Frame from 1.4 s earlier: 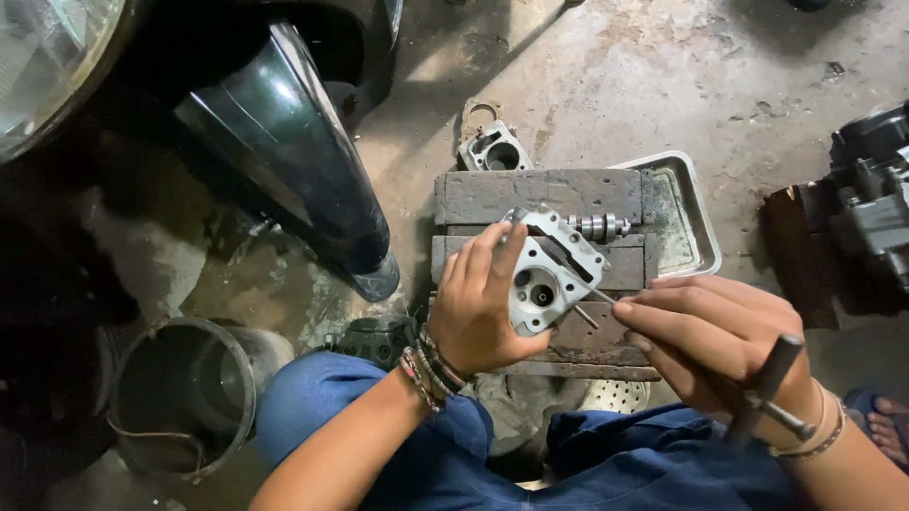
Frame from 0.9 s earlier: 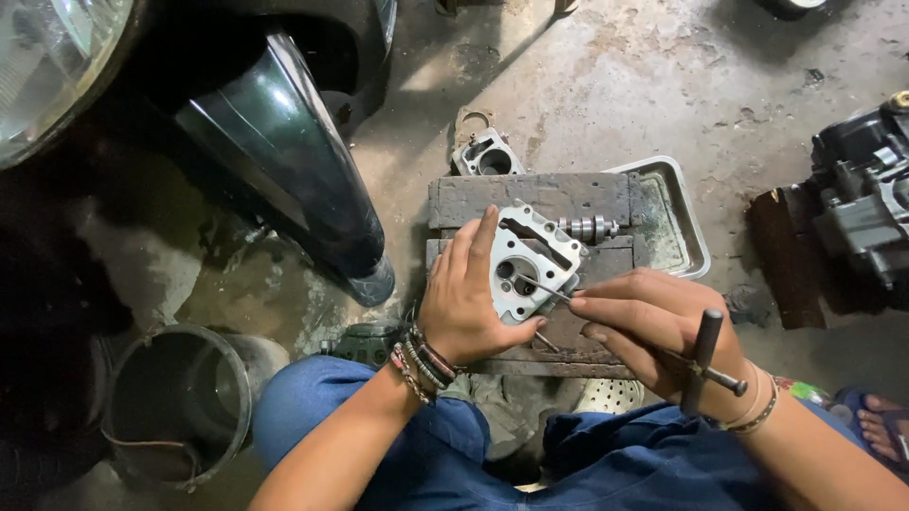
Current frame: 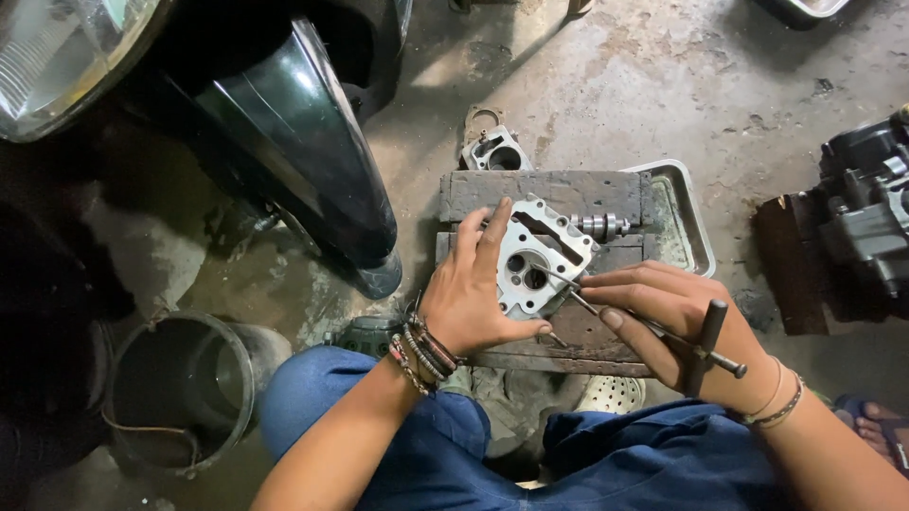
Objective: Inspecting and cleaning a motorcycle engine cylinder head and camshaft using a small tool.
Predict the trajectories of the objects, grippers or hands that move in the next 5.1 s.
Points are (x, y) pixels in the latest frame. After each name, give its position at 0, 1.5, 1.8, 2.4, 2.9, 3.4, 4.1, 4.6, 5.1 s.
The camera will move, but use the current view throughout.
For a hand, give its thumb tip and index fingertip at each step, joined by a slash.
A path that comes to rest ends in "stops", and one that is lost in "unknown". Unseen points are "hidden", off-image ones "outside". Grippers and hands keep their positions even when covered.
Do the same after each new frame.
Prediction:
silver aluminium cylinder head: (538, 260) (548, 271) (549, 270) (549, 269) (546, 269) (545, 268) (533, 264) (502, 282) (499, 284)
T-handle tool with thin metal shaft: (648, 325) (621, 354) (621, 344) (625, 343) (678, 318) (691, 333) (643, 326) (694, 307) (687, 284)
left hand: (541, 329)/(502, 199) (573, 326)/(532, 220) (569, 326)/(533, 220) (550, 332)/(529, 220) (547, 335)/(525, 218) (553, 335)/(529, 218) (527, 321)/(504, 201) (506, 327)/(467, 237) (497, 329)/(464, 250)
right hand: (607, 316)/(584, 297) (577, 322)/(570, 316) (580, 316)/(569, 307) (586, 318)/(580, 315) (635, 292)/(632, 292) (643, 308)/(639, 314) (603, 303)/(602, 288) (653, 288)/(642, 286) (647, 264)/(628, 263)

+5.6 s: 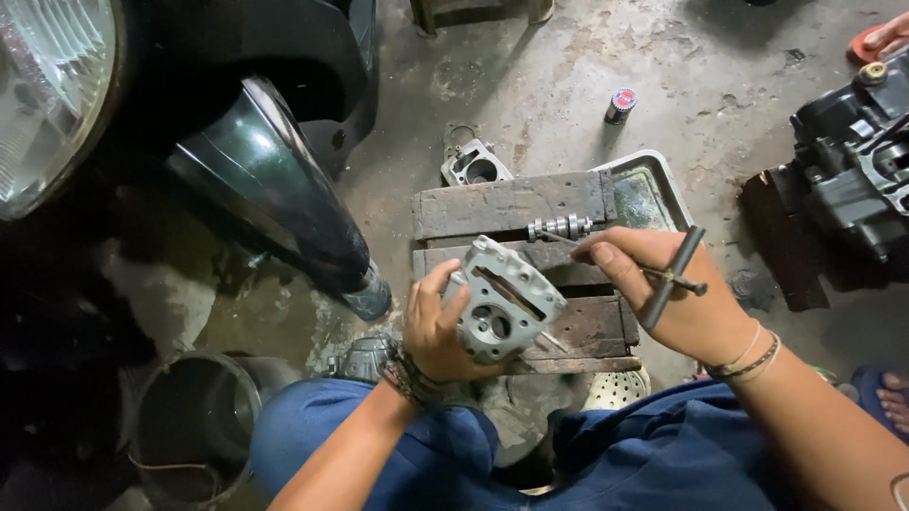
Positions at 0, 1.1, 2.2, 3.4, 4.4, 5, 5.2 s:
silver aluminium cylinder head: (500, 299) (522, 305) (480, 294) (451, 267) (458, 273) stops
T-handle tool with thin metal shaft: (628, 265) (594, 275) (629, 262) (601, 352) (579, 356) stops
left hand: (526, 346)/(467, 286) (516, 363)/(491, 242) (482, 308)/(450, 256) (491, 318)/(428, 232) (499, 331)/(448, 247) (502, 335)/(452, 253) (495, 340)/(452, 248)
right hand: (599, 252)/(582, 258) (562, 292)/(560, 264) (600, 263)/(580, 232) (567, 343)/(543, 326) (549, 346)/(523, 326) (550, 346)/(519, 321) (532, 332)/(515, 326)

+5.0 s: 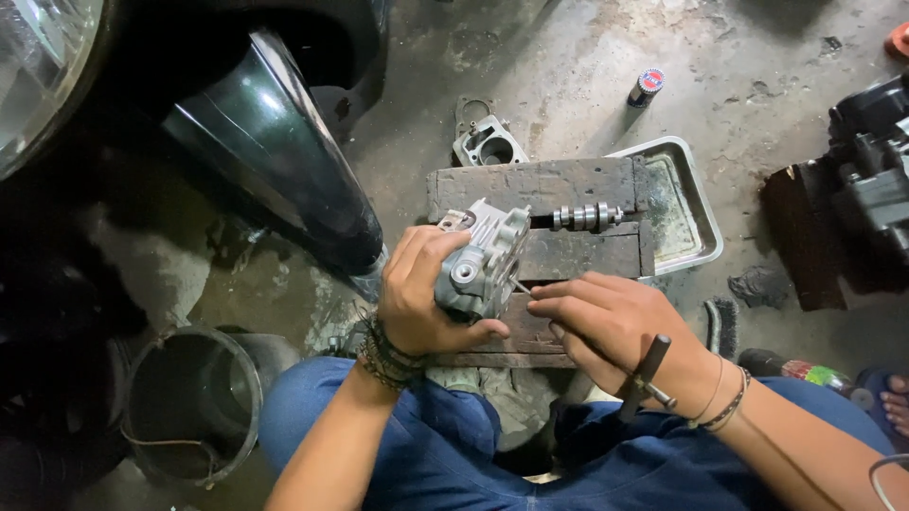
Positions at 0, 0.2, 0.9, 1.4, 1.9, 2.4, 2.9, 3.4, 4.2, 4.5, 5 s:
silver aluminium cylinder head: (480, 261) (478, 259) (487, 251) (495, 247) (491, 238) (501, 238) (503, 244) (500, 265) (472, 303) (479, 303) (493, 284)
T-handle tool with thin metal shaft: (599, 348) (597, 347) (621, 337) (615, 336) (626, 326) (653, 317) (664, 307) (664, 305) (655, 321) (619, 340) (631, 336)
left hand: (519, 324)/(470, 235) (513, 329)/(470, 229) (474, 265)/(456, 208) (449, 244)/(464, 201) (436, 221)/(455, 199) (465, 231)/(461, 200) (470, 239)/(466, 206) (476, 245)/(472, 221) (402, 248)/(426, 245) (414, 255)/(426, 254) (451, 234)/(484, 236)
right hand: (567, 336)/(536, 309) (550, 322)/(532, 314) (575, 309)/(554, 301) (569, 313)/(549, 305) (588, 302)/(563, 296) (614, 300)/(593, 283) (622, 289)/(607, 272) (623, 287)/(603, 272) (621, 286)/(586, 267) (583, 307)/(565, 286) (601, 300)/(574, 279)

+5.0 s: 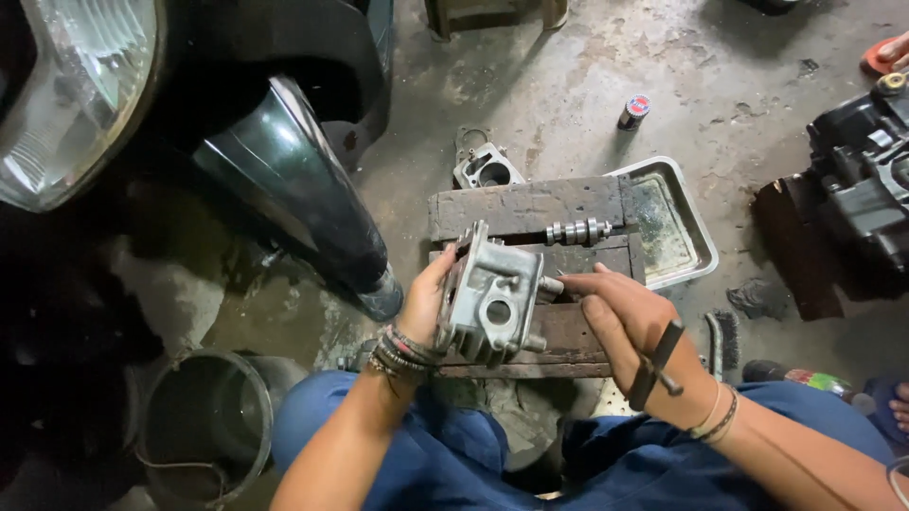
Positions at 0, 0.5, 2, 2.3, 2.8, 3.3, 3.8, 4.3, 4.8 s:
silver aluminium cylinder head: (491, 298) (505, 291) (507, 274) (501, 280) (495, 273) (490, 270) (493, 264) (482, 250) (502, 273)
T-handle tool with thin metal shaft: (619, 336) (612, 291) (592, 312) (580, 346) (578, 353) (591, 332) (671, 341) (662, 329) (632, 373)
left hand: (450, 250)/(481, 252) (459, 243)/(461, 236) (437, 252)/(481, 221) (411, 247)/(483, 234) (427, 301)/(466, 219) (438, 260)/(471, 228) (439, 247)/(463, 233) (416, 236)/(448, 231) (461, 275)/(474, 239)
right hand: (590, 303)/(564, 285) (582, 269)/(563, 288) (565, 299)/(545, 280) (550, 333)/(565, 331) (545, 343)/(553, 317) (562, 319)/(564, 314) (663, 311)/(623, 327) (633, 308)/(618, 310) (587, 351)/(591, 361)

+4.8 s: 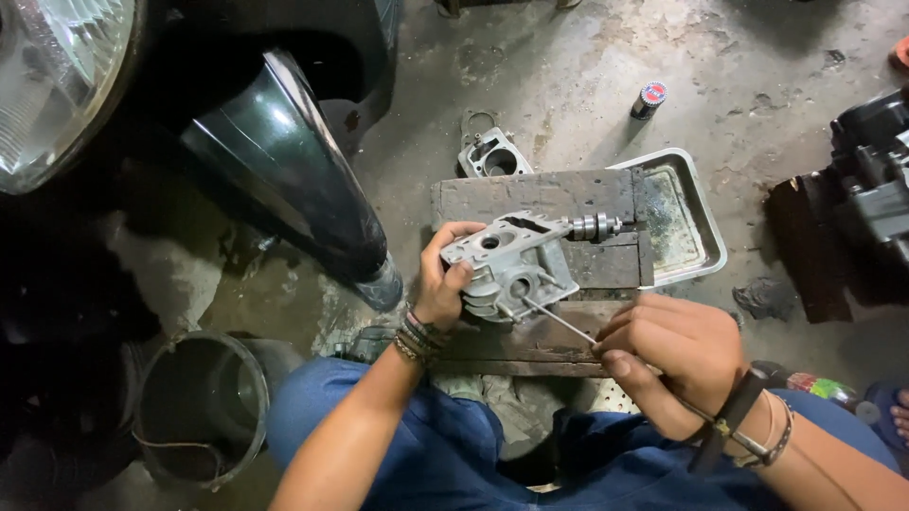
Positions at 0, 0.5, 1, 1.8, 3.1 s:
silver aluminium cylinder head: (511, 265) (520, 272) (523, 275) (528, 276) (508, 260)
T-handle tool with thin metal shaft: (650, 380) (632, 392) (627, 387) (623, 384) (616, 372)
left hand: (470, 267)/(483, 228) (489, 287)/(493, 235) (502, 292)/(497, 235) (506, 293)/(501, 235) (459, 250)/(484, 223)
right hand: (603, 355)/(607, 365) (582, 356)/(618, 380) (571, 349)/(613, 375) (567, 352)/(601, 368) (567, 347)/(556, 330)

